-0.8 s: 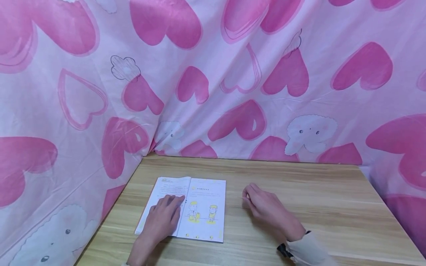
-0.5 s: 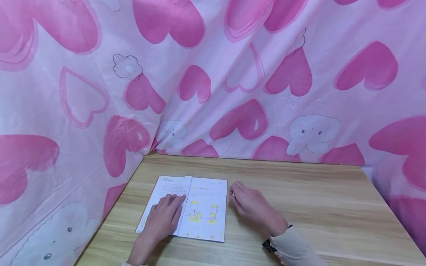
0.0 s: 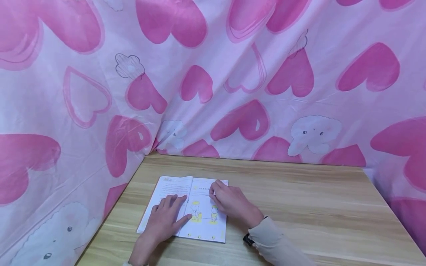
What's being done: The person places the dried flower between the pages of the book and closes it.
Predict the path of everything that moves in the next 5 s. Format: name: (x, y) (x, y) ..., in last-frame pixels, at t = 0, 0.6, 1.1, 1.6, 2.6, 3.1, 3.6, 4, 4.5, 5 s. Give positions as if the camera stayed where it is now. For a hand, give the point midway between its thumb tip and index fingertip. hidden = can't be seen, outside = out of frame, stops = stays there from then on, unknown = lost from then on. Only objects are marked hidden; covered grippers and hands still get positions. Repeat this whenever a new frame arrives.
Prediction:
left hand: (189, 208) (189, 207) (189, 207) (189, 208) (217, 229) (221, 230) (225, 226) (221, 226) (196, 210) (157, 204)
right hand: (211, 198) (203, 199) (210, 194) (222, 193) (223, 193) (223, 194) (225, 191) (228, 188) (224, 192) (224, 193)

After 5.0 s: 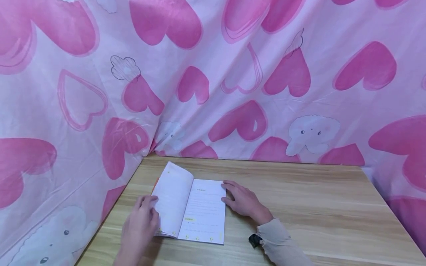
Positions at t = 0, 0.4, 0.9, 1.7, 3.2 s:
orange-covered paperback book: (186, 206) (185, 209) (185, 209) (188, 206) (202, 205)
left hand: (155, 206) (154, 217) (154, 215) (156, 205) (212, 216)

